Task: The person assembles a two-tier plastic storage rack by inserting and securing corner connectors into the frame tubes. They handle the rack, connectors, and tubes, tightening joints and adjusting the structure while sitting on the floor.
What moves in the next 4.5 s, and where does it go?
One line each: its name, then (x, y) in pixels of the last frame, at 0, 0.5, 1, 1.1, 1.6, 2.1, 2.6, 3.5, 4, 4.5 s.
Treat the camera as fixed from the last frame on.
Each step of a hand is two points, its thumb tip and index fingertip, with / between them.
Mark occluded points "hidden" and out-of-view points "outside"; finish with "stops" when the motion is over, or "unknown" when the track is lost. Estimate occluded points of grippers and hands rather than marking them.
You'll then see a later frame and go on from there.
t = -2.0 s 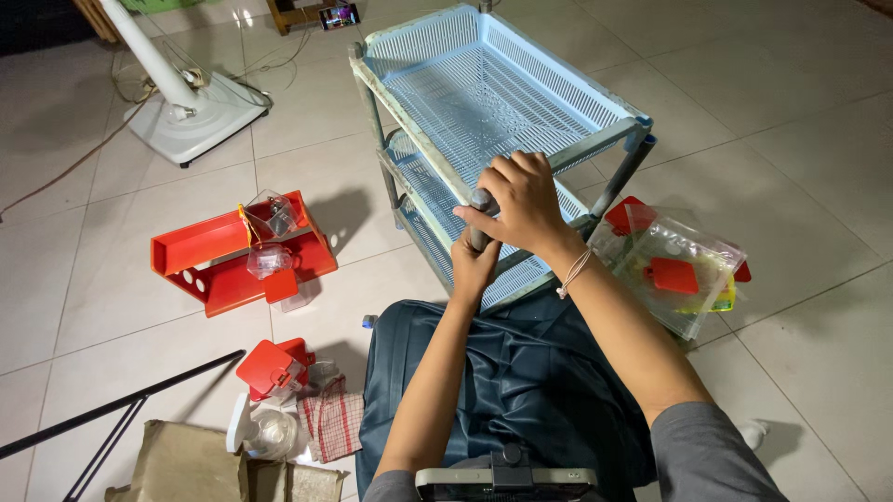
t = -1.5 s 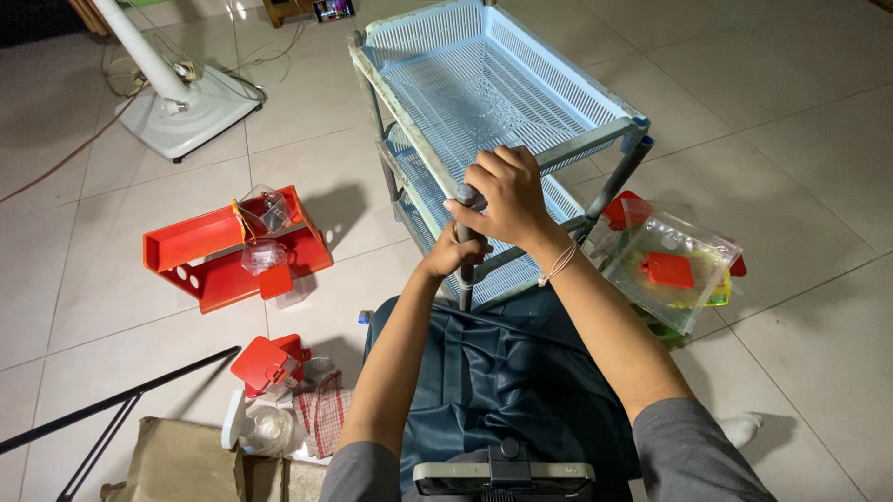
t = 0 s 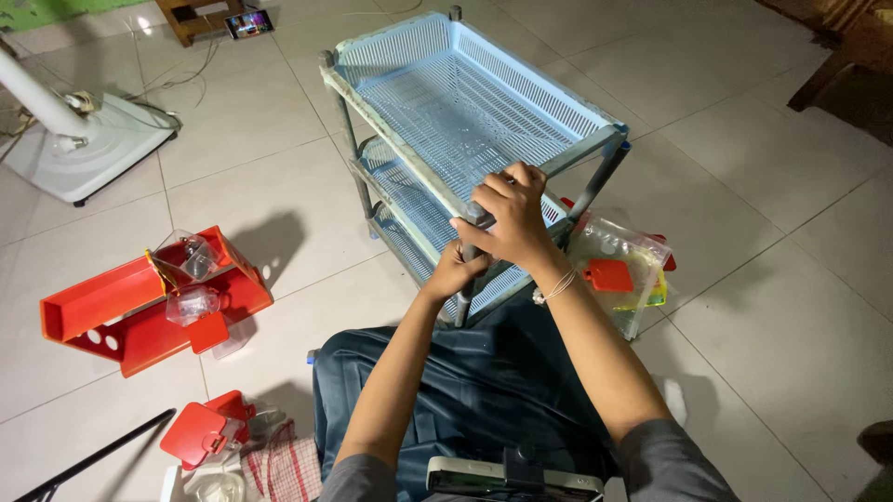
light blue tiered plastic rack: (472, 151) (468, 145) (470, 153) (473, 151) (465, 132) (460, 147) (459, 137) (463, 143) (465, 129) (461, 126)
clear plastic bag: (617, 272) (617, 272) (617, 272) (617, 272) (614, 271) (626, 277) (715, 244) (637, 253) stops
left hand: (492, 258)/(487, 262) (498, 251)/(482, 262) (502, 254)/(485, 264) (502, 253)/(483, 263) (483, 241)/(470, 251) (469, 238)/(454, 250) (464, 236)/(448, 251) (467, 236)/(451, 248) (470, 216)/(457, 205) (471, 211)/(470, 215)
right hand: (450, 225)/(477, 210) (563, 330)/(578, 320) (687, 291)/(708, 299) (680, 299)/(703, 305) (614, 300)/(628, 296) (617, 302)/(636, 287) (741, 305)/(739, 302) (641, 291)/(681, 296) (426, 197)/(439, 171) (423, 193)/(442, 181)

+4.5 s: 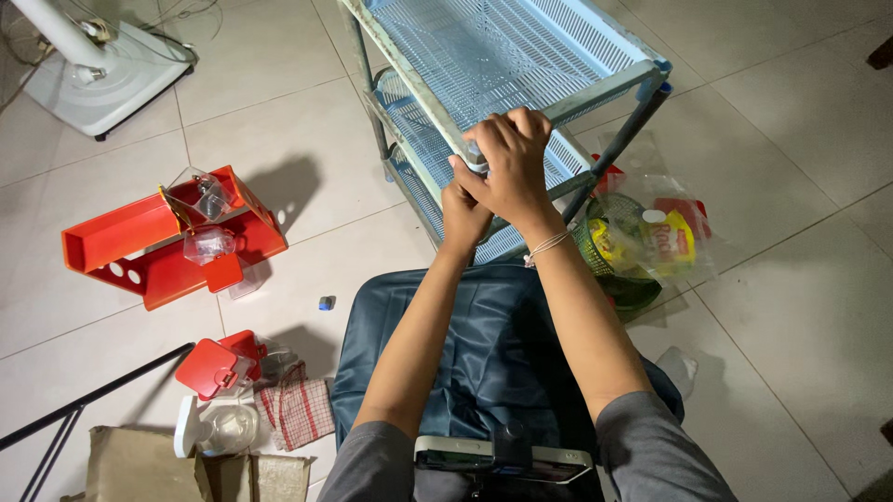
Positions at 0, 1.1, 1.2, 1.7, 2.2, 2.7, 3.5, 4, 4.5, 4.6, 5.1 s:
light blue tiered plastic rack: (495, 84) (498, 89) (499, 89) (506, 90) (509, 89) (510, 98) (463, 105) (453, 102) (519, 104) stops
left hand: (496, 180)/(495, 184) (496, 191)/(481, 182) (497, 197)/(478, 187) (492, 199)/(487, 207) (491, 214)/(489, 214) (486, 235)/(473, 198) (475, 137)/(474, 142) (480, 123)/(483, 122) (478, 133)/(518, 147) (484, 158)/(516, 161) (496, 169)/(500, 191)
right hand: (449, 159)/(471, 146) (448, 156)/(470, 145) (449, 157)/(470, 145) (455, 160)/(468, 148) (457, 171)/(469, 147) (450, 195)/(465, 187) (480, 211)/(482, 200) (485, 184)/(487, 187) (473, 203)/(476, 189) (473, 206)/(478, 189) (471, 212)/(487, 182)

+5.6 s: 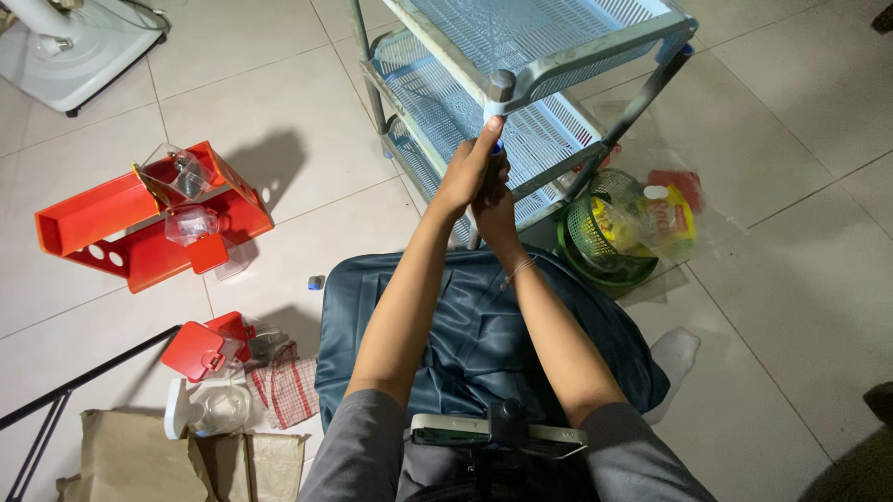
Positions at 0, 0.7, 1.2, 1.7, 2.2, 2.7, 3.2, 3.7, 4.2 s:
light blue tiered plastic rack: (509, 77) (494, 76) (492, 77) (481, 77) (477, 78) (464, 94) (482, 147) (483, 187) (503, 156)
left hand: (491, 121)/(499, 167) (482, 138)/(497, 161) (489, 148)/(507, 155) (489, 148)/(494, 160) (490, 147)/(491, 161) (478, 166)/(479, 150) (375, 156)/(333, 142) (387, 160)/(382, 161) (400, 162)/(384, 144)
right hand: (467, 186)/(472, 182) (467, 193)/(468, 191) (469, 186)/(473, 194) (467, 192)/(468, 196) (469, 192)/(470, 195) (551, 176)/(560, 176) (609, 135)/(615, 142) (558, 161)/(609, 152) (424, 141)/(445, 121)

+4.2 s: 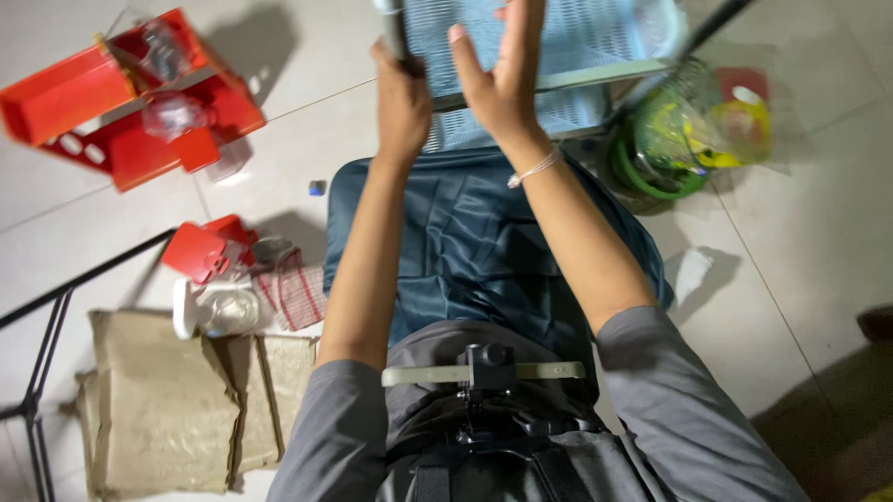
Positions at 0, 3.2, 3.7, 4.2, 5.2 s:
light blue tiered plastic rack: (551, 56) hidden hidden (568, 62) outside

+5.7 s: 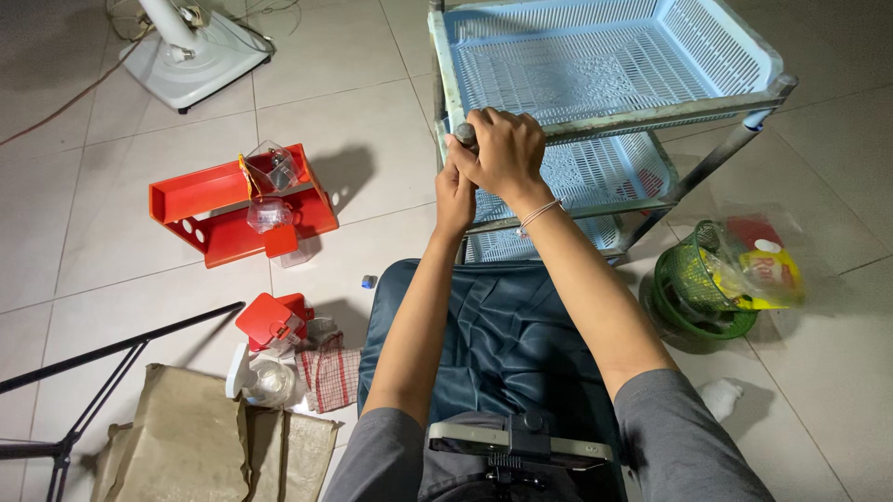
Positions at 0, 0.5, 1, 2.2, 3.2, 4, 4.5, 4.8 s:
light blue tiered plastic rack: (593, 114) (594, 116) (590, 119) (582, 132) (552, 148) (530, 185) (564, 202) (560, 196)
left hand: (470, 157)/(479, 154) (466, 148)/(478, 173) (451, 150)/(476, 172) (479, 193)/(465, 171) (472, 139)/(455, 131) (474, 156)/(474, 162) (464, 166)/(470, 160) (462, 165)/(449, 142)
right hand: (449, 138)/(474, 132) (448, 123)/(474, 121) (437, 119)/(470, 119) (449, 161)/(472, 143) (632, 194)/(634, 190) (564, 155)/(614, 132) unknown

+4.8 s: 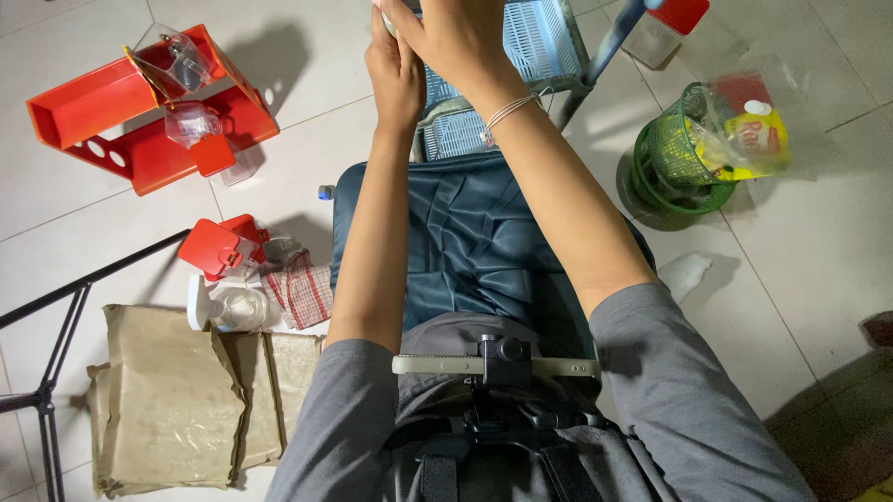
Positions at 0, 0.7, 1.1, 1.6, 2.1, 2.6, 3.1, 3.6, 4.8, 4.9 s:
light blue tiered plastic rack: (530, 56) (548, 2) outside outside outside outside outside outside outside outside
left hand: (409, 22)/outside (438, 27)/(438, 31) (440, 33)/(436, 36) (446, 66)/(438, 76) (450, 95)/(444, 87) (457, 76)/(419, 66) (452, 79)/(448, 78) (453, 85)/(441, 74) (450, 44)/(412, 22) (449, 35)/(437, 35)

